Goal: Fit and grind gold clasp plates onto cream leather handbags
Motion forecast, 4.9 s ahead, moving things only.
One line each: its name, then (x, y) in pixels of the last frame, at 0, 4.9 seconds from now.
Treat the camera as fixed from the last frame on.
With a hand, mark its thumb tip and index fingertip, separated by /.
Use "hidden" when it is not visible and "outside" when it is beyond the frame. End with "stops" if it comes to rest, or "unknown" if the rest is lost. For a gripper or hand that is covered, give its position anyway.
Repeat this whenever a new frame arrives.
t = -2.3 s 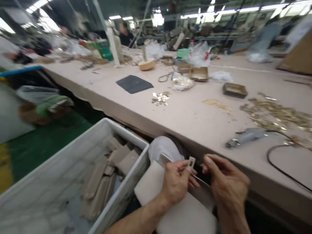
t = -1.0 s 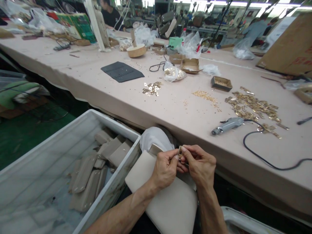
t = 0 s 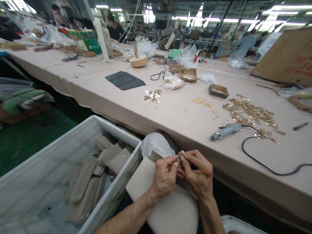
grey corded rotary tool: (227, 131) (212, 107)
right hand: (184, 158)/(180, 154) (214, 98)/(217, 103)

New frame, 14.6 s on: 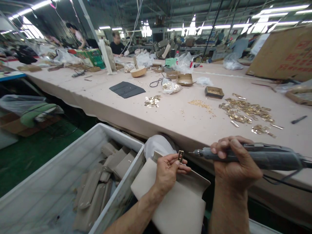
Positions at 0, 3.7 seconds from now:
grey corded rotary tool: (251, 156) (214, 101)
right hand: (233, 142)/(236, 143) (215, 91)/(217, 95)

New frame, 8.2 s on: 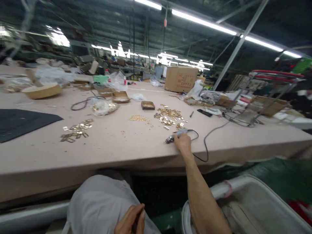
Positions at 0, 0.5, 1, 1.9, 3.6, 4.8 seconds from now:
cream leather handbag: hidden outside outside hidden (117, 106) (122, 104)
right hand: (173, 134)/(176, 137) (242, 205)/(245, 210) outside unknown

